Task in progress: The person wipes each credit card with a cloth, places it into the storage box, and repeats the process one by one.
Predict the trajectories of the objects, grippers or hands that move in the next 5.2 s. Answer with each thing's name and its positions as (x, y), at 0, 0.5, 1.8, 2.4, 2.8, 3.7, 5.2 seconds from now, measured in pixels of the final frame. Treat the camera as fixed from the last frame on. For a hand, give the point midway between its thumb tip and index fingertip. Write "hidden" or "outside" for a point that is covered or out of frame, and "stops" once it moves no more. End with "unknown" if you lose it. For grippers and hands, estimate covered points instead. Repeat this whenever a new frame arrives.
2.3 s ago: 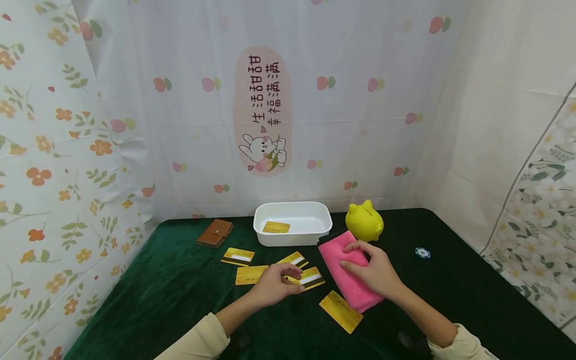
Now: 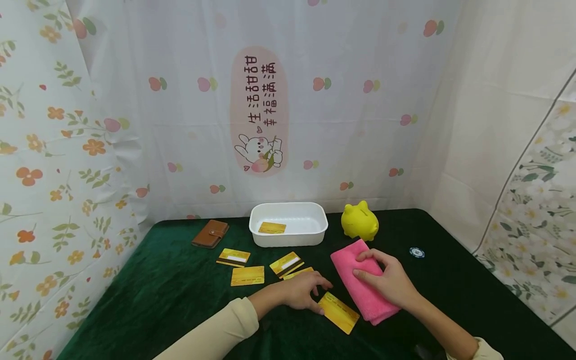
pink cloth: (364, 282) (364, 282) (366, 282) (364, 282) (359, 284) (344, 283) (327, 277)
gold credit card: (338, 313) (338, 314) (339, 316) (332, 311) (322, 306) (307, 276) hidden
left hand: (333, 301) (331, 305) (332, 307) (324, 300) (316, 295) (307, 271) (301, 259)
right hand: (360, 267) (360, 267) (362, 267) (360, 267) (355, 268) (339, 267) (322, 266)

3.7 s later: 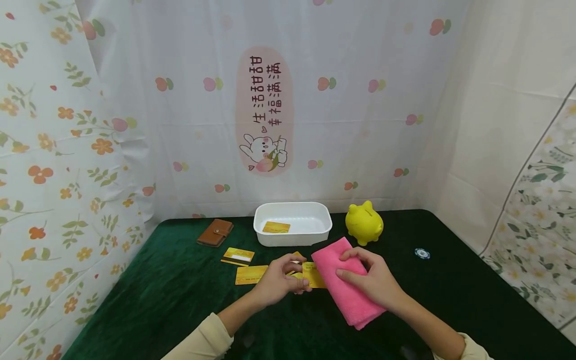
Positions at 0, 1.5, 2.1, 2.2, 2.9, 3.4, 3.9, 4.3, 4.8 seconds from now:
pink cloth: (348, 283) (331, 277) (330, 275) (330, 275) (333, 274) (336, 272) (338, 270) (343, 267) (347, 267)
gold credit card: (311, 275) hidden hidden hidden (302, 261) (303, 262) (304, 261) (307, 261) (309, 261)
left hand: (311, 270) (305, 258) stops
right hand: (343, 267) (326, 266) unknown

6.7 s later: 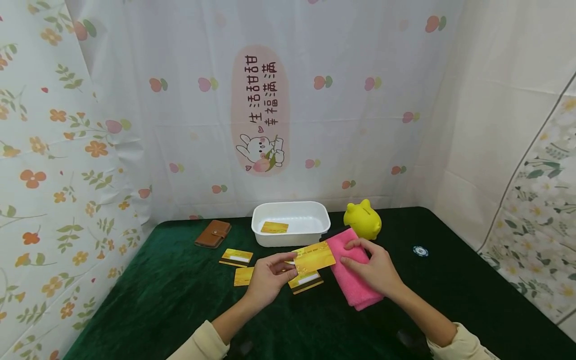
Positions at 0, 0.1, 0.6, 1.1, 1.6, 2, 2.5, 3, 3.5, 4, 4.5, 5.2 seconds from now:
pink cloth: (354, 267) (354, 267) (353, 269) (353, 270) (353, 269) (353, 261) (341, 250) (324, 248) (316, 251) (315, 250) (317, 250) (323, 246)
gold credit card: (313, 257) (314, 257) (313, 254) (306, 247) (304, 249) (301, 247) (301, 241) (295, 240) hidden hidden hidden (296, 242)
left hand: (301, 263) (302, 265) (304, 263) (299, 258) (294, 252) (290, 249) (292, 242) stops
right hand: (347, 254) (347, 255) (348, 257) (347, 256) (347, 254) (351, 246) (341, 233) (324, 232) (315, 235) (313, 235) (315, 236) (322, 233)

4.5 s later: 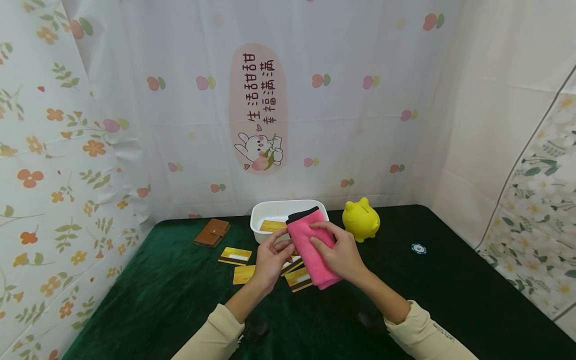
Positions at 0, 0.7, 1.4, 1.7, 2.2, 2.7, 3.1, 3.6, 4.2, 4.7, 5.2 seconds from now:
pink cloth: (315, 248) (322, 244) (327, 242) (332, 243) (336, 245) (337, 247) (336, 248) (333, 248) (332, 250) (334, 254) (335, 258)
gold credit card: hidden (295, 240) (296, 238) (295, 237) (288, 229) (280, 225) (274, 221) (270, 226) stops
left hand: (295, 238) (292, 238) (289, 238) (287, 237) (281, 230) (274, 225) (270, 219) (270, 221) (275, 235) (290, 262) (295, 279)
right hand: (313, 235) (320, 231) (327, 229) (330, 229) (335, 232) (336, 233) (333, 233) (329, 234) (331, 236) (332, 239) (332, 242)

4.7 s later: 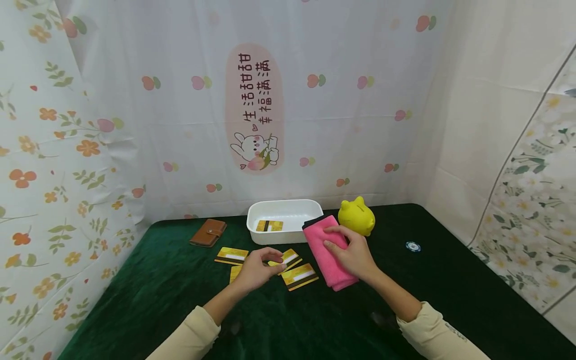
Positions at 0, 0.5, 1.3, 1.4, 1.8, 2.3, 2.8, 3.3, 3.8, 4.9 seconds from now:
pink cloth: (330, 252) (331, 256) (330, 257) (331, 257) (330, 258) (330, 258) (331, 259) (326, 263) (323, 263) (314, 264)
gold credit card: (300, 277) (300, 277) (300, 276) (300, 276) (299, 277) (301, 279) (302, 277) (295, 268) (291, 259) hidden
left hand: (286, 261) (292, 278) (293, 281) (293, 281) (293, 282) (295, 284) (295, 277) (291, 266) (286, 255) (291, 250)
right hand: (328, 238) (328, 241) (327, 242) (327, 243) (327, 243) (327, 244) (327, 245) (323, 248) (322, 248) (312, 254)

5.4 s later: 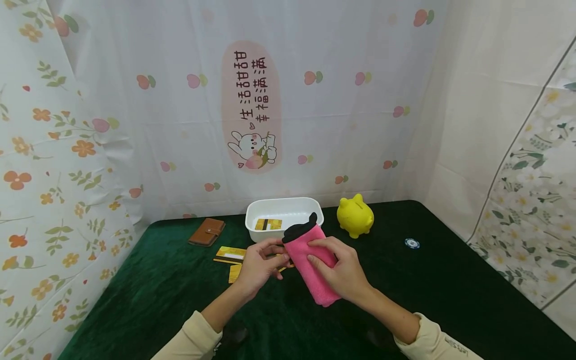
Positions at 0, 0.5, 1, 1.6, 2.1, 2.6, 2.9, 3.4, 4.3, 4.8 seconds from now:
pink cloth: (313, 260) (316, 258) (320, 257) (326, 255) (332, 252) (333, 252) (333, 254) (332, 255) stops
gold credit card: hidden (288, 250) (289, 249) (291, 247) (293, 243) (292, 238) (293, 239) (293, 236) (290, 257) (289, 264)
left hand: (291, 250) (289, 249) (287, 248) (284, 247) (282, 245) (277, 241) (279, 243) (280, 243) (276, 244) (279, 251)
right hand: (312, 253) (315, 251) (319, 248) (326, 243) (332, 241) (332, 242) stops

